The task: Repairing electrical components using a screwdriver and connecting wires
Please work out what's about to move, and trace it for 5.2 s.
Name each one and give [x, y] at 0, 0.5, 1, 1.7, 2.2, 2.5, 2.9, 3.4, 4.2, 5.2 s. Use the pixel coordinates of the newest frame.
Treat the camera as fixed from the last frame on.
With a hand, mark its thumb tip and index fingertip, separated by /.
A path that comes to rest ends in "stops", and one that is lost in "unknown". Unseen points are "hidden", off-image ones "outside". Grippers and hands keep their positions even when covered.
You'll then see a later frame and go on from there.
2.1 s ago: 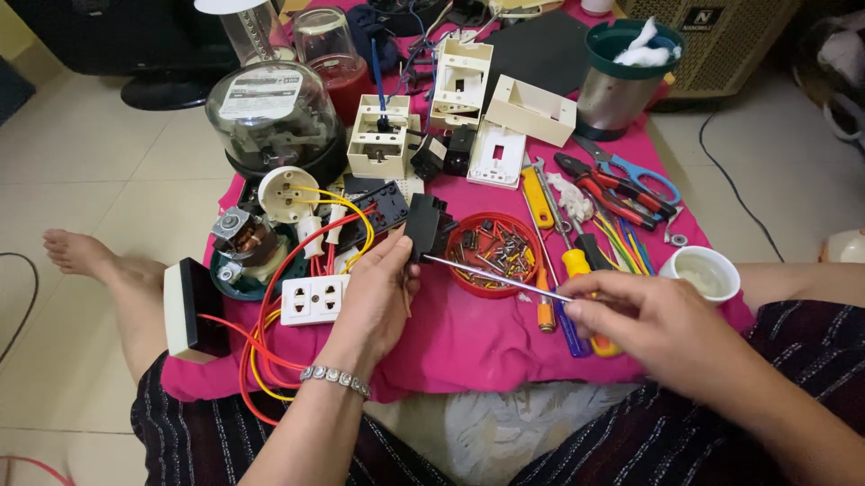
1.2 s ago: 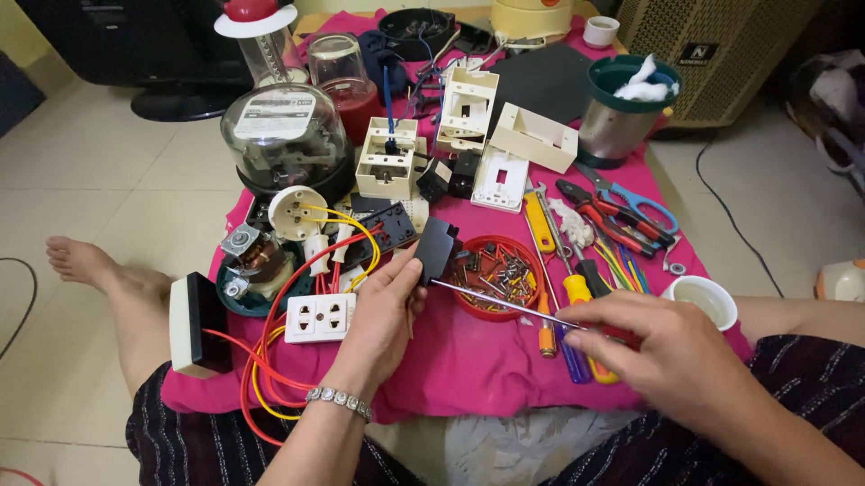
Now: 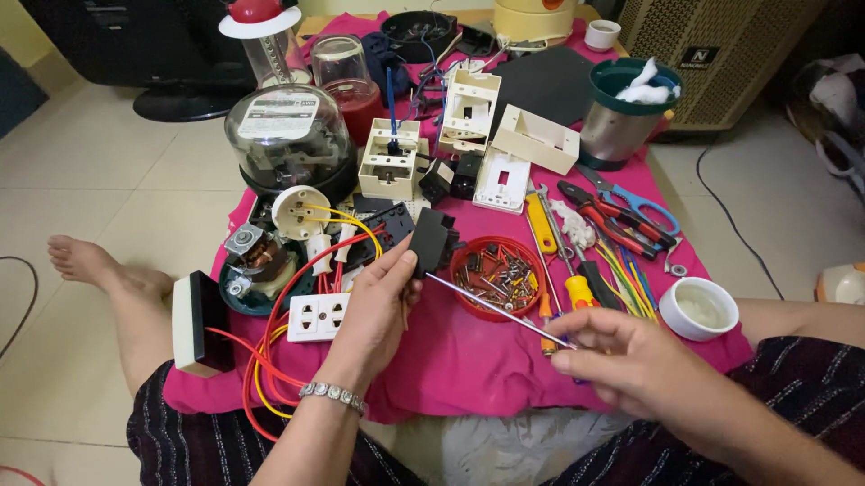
black circuit breaker: [431, 240] [441, 242] [433, 242] [435, 243] [439, 247] [430, 254] [428, 266] [425, 265] [411, 256] [434, 281]
long red-handled screwdriver: [549, 336] [556, 342] [544, 343] [548, 339] [554, 333] [545, 344] [541, 369] [532, 369] [573, 284] [546, 300]
left hand: [411, 260]/[423, 237] [419, 262]/[431, 238] [410, 262]/[423, 238] [412, 262]/[425, 238] [415, 264]/[429, 242] [397, 247]/[422, 272] [401, 242]/[428, 288] [401, 241]/[412, 294] [378, 238]/[422, 259] [404, 264]/[442, 278]
right hand: [561, 361]/[544, 340] [589, 334]/[561, 354] [566, 348]/[541, 358] [570, 359]/[540, 338] [579, 342]/[547, 341] [568, 360]/[540, 347] [555, 384]/[522, 365] [543, 384]/[513, 369] [610, 308]/[579, 294] [545, 331]/[564, 271]

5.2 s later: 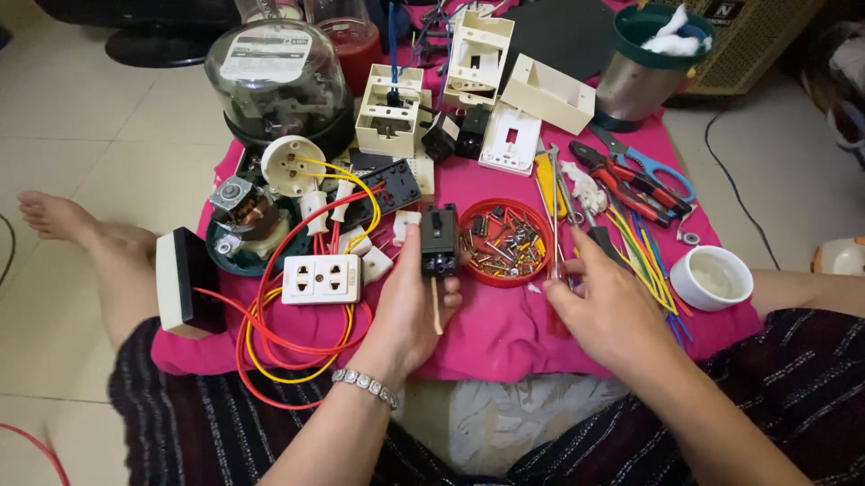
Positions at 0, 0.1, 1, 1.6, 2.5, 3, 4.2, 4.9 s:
right hand: [553, 295]/[575, 234] [573, 276]/[586, 243] [656, 273]/[650, 295] [679, 300]/[745, 259] [732, 257]/[745, 237] [629, 257]/[685, 269] [641, 265]/[665, 262] [627, 267]/[628, 255]

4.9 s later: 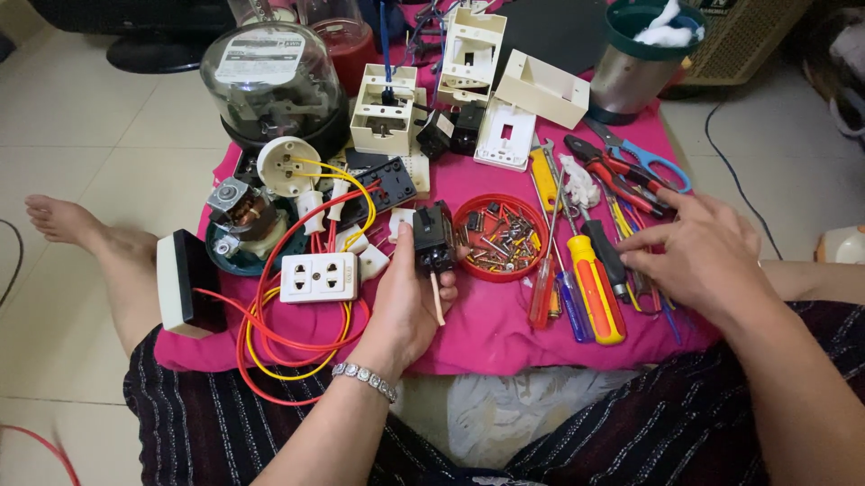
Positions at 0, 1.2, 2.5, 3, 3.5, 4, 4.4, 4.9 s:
black circuit breaker: [434, 238] [433, 237] [434, 236] [430, 234] [428, 234] [446, 215] [453, 208] [455, 215]
long red-handled screwdriver: [547, 257] [547, 257] [547, 257] [547, 257] [547, 257] [547, 257] [533, 273] [518, 288]
short blue wire: hidden hidden [622, 220] [518, 267] [497, 266] hidden hidden hidden
red bowl of screws: [500, 236] [500, 236] [500, 236] [500, 236] [491, 218] [486, 195] stops
left hand: [400, 224]/[448, 229] [399, 224]/[447, 229] [402, 223]/[443, 227] [407, 216]/[442, 228] [416, 222]/[438, 232] [458, 241]/[454, 232] [452, 235]/[462, 236] [447, 243]/[456, 223]
right hand: [622, 259]/[623, 247] [655, 217]/[673, 229] [627, 231]/[636, 231] [524, 262]/[518, 262] [506, 272]/[508, 276] [505, 247]/[502, 235] [483, 257]/[481, 247] [516, 264]/[526, 222]

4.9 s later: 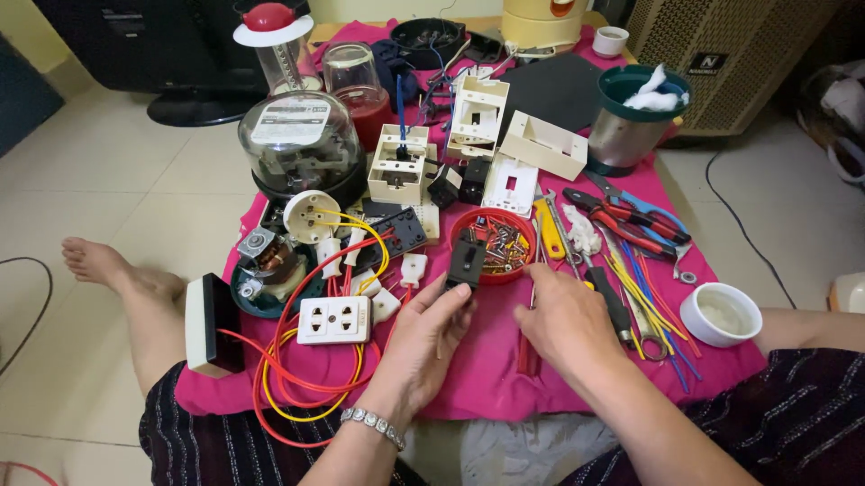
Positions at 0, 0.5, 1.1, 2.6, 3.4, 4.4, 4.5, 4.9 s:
long red-handled screwdriver: [528, 337] [532, 351] [578, 331] [592, 396] [591, 375] [594, 356] stops
left hand: [459, 292]/[467, 272] [433, 275]/[453, 277] [430, 272]/[448, 276] [448, 279]/[469, 277] [437, 275]/[459, 276] stops
right hand: [526, 311]/[533, 271] [524, 328]/[535, 276] [582, 371]/[569, 320] [587, 396]/[559, 381] [600, 401]/[556, 353] [600, 380]/[563, 343] [579, 369]/[565, 347] [585, 380]/[572, 353]

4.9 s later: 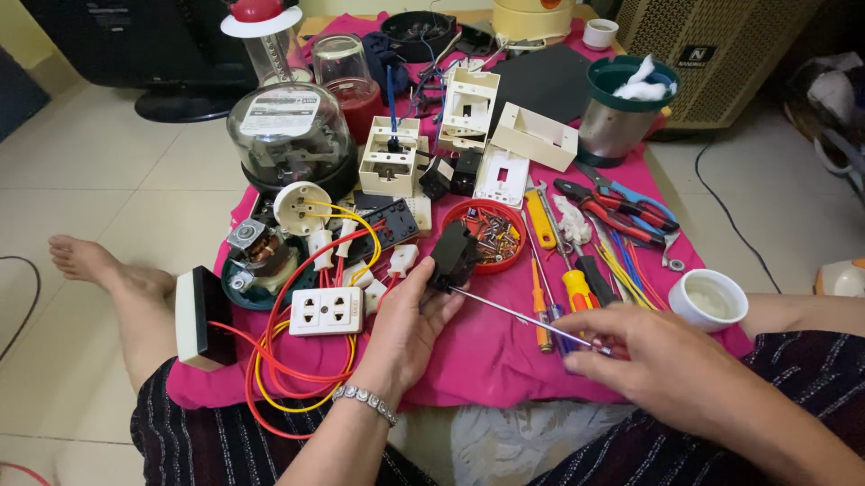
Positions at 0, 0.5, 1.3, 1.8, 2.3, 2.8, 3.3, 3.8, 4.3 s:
black circuit breaker: [454, 255] [454, 254] [457, 254] [457, 255] [491, 256] [521, 276] [467, 252] [454, 253] [463, 254]
long red-handled screwdriver: [573, 337] [569, 339] [556, 329] [555, 328] [573, 326] [572, 316] [572, 304] [559, 325] [560, 326]
short blue wire: hidden hidden hidden hidden [464, 309] [499, 319] [533, 328] [520, 345] [521, 346]
left hand: [426, 264]/[448, 262] [426, 262]/[447, 260] [429, 263]/[449, 260] [431, 263]/[451, 263] [457, 263]/[500, 268] [487, 279]/[540, 296] [443, 265]/[476, 273] [434, 268]/[465, 270] [443, 271]/[481, 276]
right hand: [573, 363]/[560, 338] [574, 355]/[561, 344] [568, 336]/[557, 332] [563, 343]/[554, 343] [535, 300]/[519, 295] [553, 274]/[540, 288] [532, 298]/[515, 286] [517, 308]/[502, 298] [517, 310]/[503, 300]

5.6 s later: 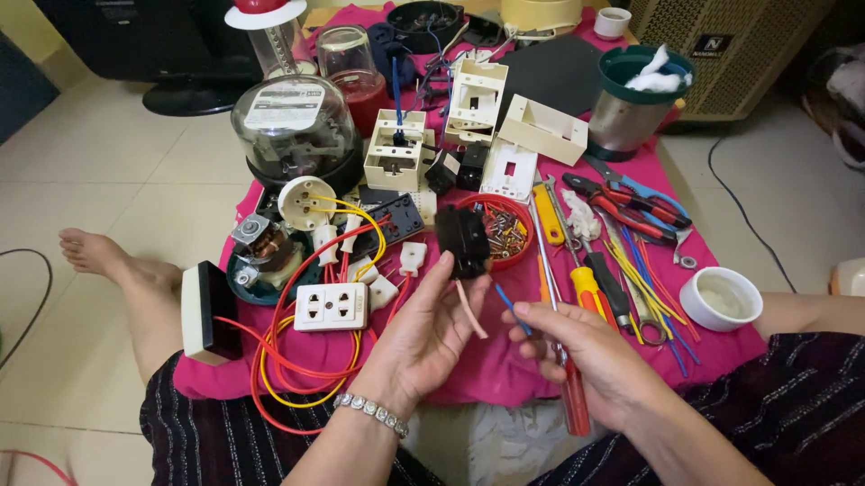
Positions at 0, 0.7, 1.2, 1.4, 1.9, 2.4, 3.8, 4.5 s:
black circuit breaker: [462, 242] [463, 250] [470, 252] [471, 251] [479, 248] [487, 249] [505, 270] [493, 278]
long red-handled screwdriver: [560, 335] [556, 339] [555, 339] [555, 340] [556, 340] [555, 337] [564, 315] [533, 323]
short blue wire: [511, 306] [505, 310] [502, 310] [502, 311] [504, 308] [504, 309] [426, 275] [425, 280]
left hand: [446, 262]/[472, 265] [442, 268]/[469, 273] [448, 268]/[483, 274] [451, 268]/[485, 279] [462, 271]/[480, 282] [466, 269]/[505, 276] [406, 236]/[455, 242] [432, 285]/[456, 281]
right hand: [524, 310]/[508, 322] [520, 314]/[505, 326] [518, 317]/[514, 328] [519, 316]/[511, 327] [518, 316]/[509, 323] [510, 316]/[511, 324] [534, 281]/[522, 265] [507, 290]/[493, 294]

